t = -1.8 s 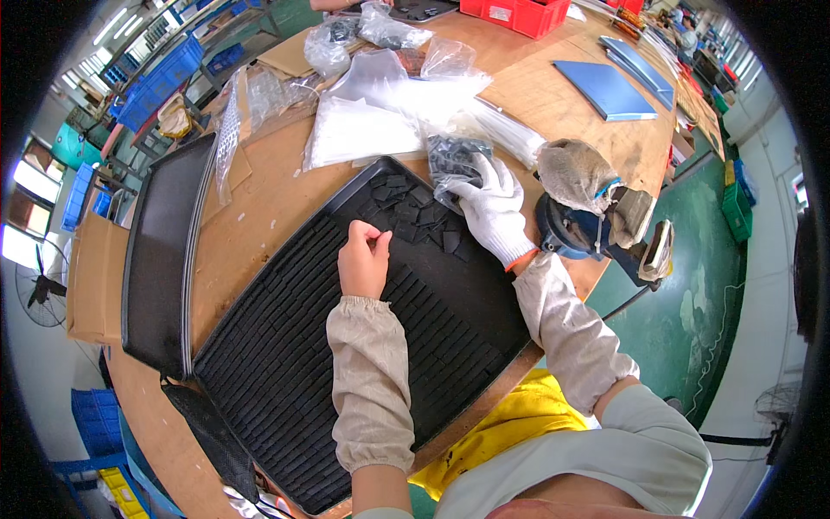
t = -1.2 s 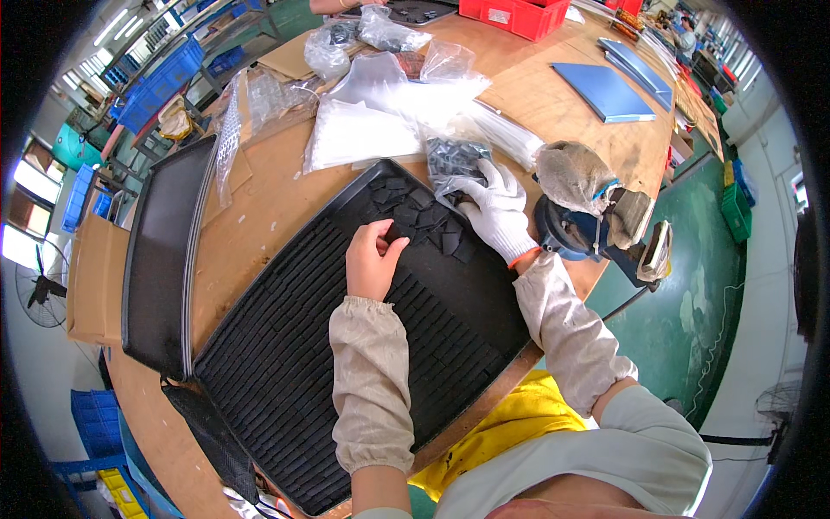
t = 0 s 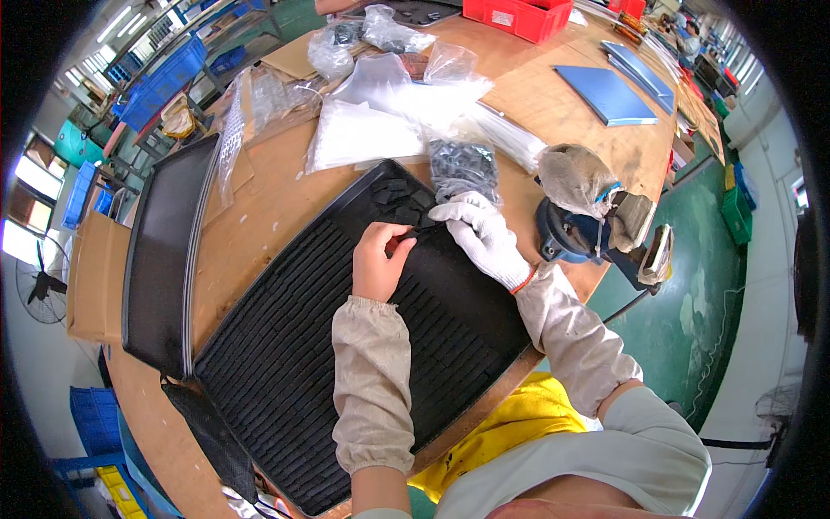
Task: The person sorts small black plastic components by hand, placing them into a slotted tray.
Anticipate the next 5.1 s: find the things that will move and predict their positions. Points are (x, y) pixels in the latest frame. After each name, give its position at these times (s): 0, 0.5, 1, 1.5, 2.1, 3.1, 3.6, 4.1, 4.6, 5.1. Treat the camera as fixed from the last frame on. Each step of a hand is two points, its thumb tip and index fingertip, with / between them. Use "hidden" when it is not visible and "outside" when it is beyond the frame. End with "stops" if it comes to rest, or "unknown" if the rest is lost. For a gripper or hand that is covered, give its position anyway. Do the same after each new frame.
small black square plastic piece: (407, 235) (420, 237) (424, 239) (399, 255) hidden hidden hidden hidden hidden hidden
small black square plastic piece: hidden hidden hidden hidden hidden hidden (408, 232) (406, 227) (402, 225) (383, 227)
left hand: (411, 240)/(404, 229) (422, 247)/(418, 234) (426, 246)/(422, 233) (407, 256)/(403, 247) (404, 240)/(402, 234) (417, 253)/(406, 245) (411, 235)/(408, 236) (399, 229)/(394, 229) (397, 227)/(394, 228) (383, 224)/(388, 208)
right hand: (452, 223)/(440, 212) (439, 238)/(438, 227) (437, 241)/(436, 230) (471, 202)/(470, 193) (472, 207)/(467, 192) (468, 213)/(467, 194) (471, 211)/(473, 201) (470, 211)/(470, 200) stops

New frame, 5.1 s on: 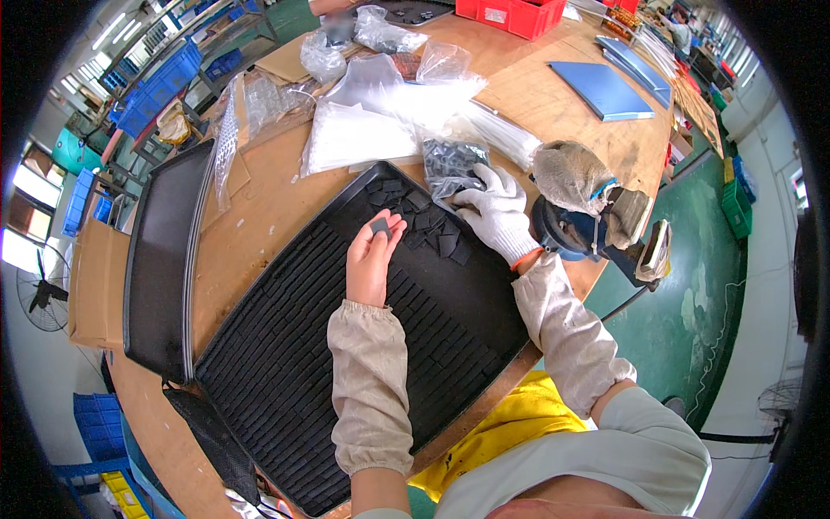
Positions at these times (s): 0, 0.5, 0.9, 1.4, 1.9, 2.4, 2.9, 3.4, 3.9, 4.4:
small black square plastic piece: (380, 227) (392, 222) (405, 227) (403, 224) (409, 239) (407, 237) (405, 236) (410, 238) (413, 244) (383, 245)
left hand: (380, 224)/(385, 208) (387, 225)/(395, 211) (411, 236)/(408, 215) (403, 230)/(405, 217) (415, 246)/(408, 230) (413, 246)/(409, 228) (407, 239)/(406, 227) (413, 245)/(408, 234) (416, 249)/(411, 238) (388, 246)/(391, 234)
right hand: (463, 215)/(461, 198) (471, 199)/(476, 187) (452, 221)/(453, 210) (446, 227)/(447, 212) (441, 247)/(431, 232) (437, 242)/(429, 227) (435, 239)/(430, 225) (429, 235)/(429, 224) (431, 246)/(433, 238) (436, 230)/(432, 226)

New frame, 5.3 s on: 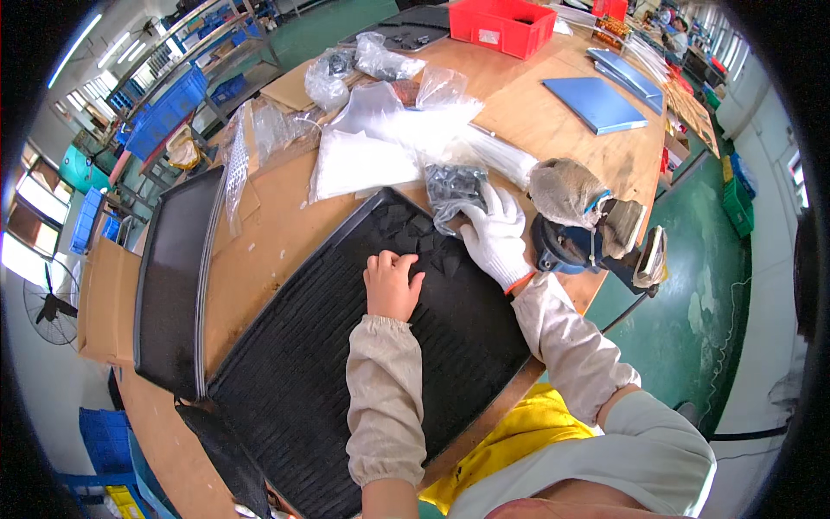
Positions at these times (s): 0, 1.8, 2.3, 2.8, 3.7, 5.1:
left hand: (419, 277)/(413, 259) (422, 276)/(416, 262) (421, 273)/(417, 260) (422, 273)/(416, 261) (431, 283)/(423, 261) (372, 257)/(375, 263)
right hand: (468, 231)/(468, 207) (449, 169)/(456, 163) (467, 141)/(469, 136) (466, 197)/(458, 191) (464, 233)/(456, 228) (398, 260)/(389, 249)

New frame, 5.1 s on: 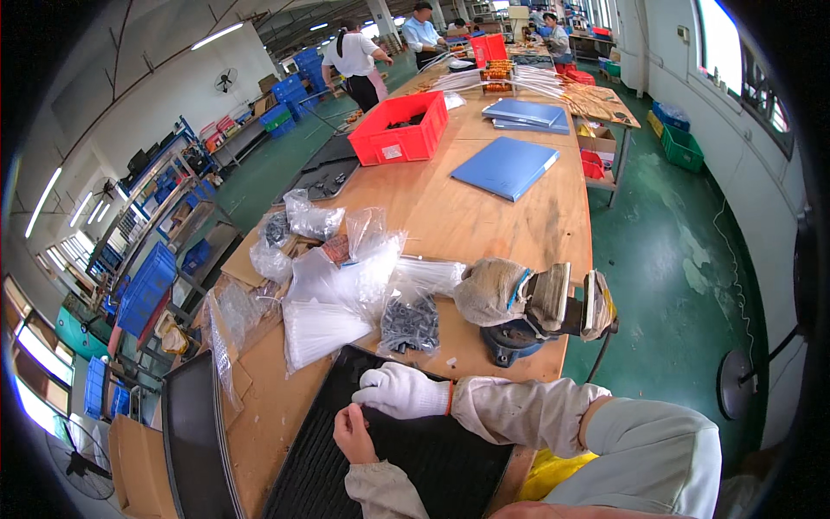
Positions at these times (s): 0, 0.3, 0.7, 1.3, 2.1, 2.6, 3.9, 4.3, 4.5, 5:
left hand: (354, 404)/(360, 407) (345, 406)/(353, 409) (354, 404)/(354, 403) (364, 407)/(362, 399) (373, 403)/(369, 395) (365, 402)/(366, 395) (370, 405)/(367, 400) (358, 406)/(358, 399) stops

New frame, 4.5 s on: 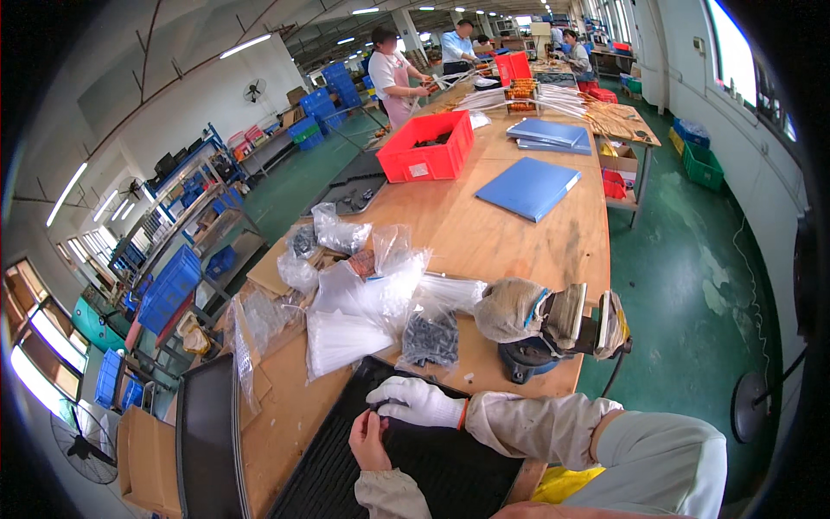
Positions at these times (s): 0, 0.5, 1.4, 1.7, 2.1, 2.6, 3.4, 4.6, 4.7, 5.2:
small black square plastic piece: (377, 413) (379, 413) (383, 415) (382, 414) (385, 422) (388, 432) hidden hidden hidden hidden
left hand: (372, 414)/(373, 407) (375, 414)/(375, 408) (377, 413)/(379, 410) (380, 414)/(380, 408) (371, 412)/(372, 406) (391, 426)/(388, 425) (409, 420)/(401, 407) (412, 421)/(396, 412) (409, 420)/(393, 410) (399, 419)/(386, 409)
right hand: (384, 411)/(374, 399) (385, 410)/(379, 402) (388, 410)/(384, 405) (391, 411)/(388, 406) (397, 380)/(392, 376) (400, 375)/(392, 373) (419, 358)/(418, 351) (448, 380)/(438, 377) (448, 381)/(439, 375) (439, 380)/(429, 378)

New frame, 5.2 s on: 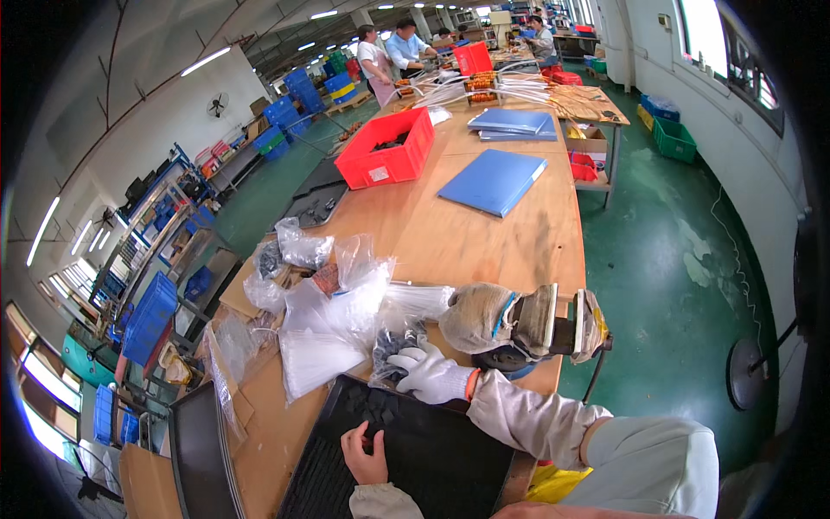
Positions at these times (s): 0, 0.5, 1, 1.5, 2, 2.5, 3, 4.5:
left hand: (380, 432)/(366, 424) (376, 436)/(361, 425) (380, 435)/(366, 427) (379, 436)/(368, 431) (387, 438)/(378, 436) (390, 438)/(382, 433) stops
right hand: (416, 391)/(406, 389) (404, 382)/(391, 372) (406, 391)/(392, 384) (390, 414)/(384, 403) (393, 425)/(384, 414) (394, 423)/(389, 413) (397, 427)/(391, 423) (412, 379)/(397, 375)

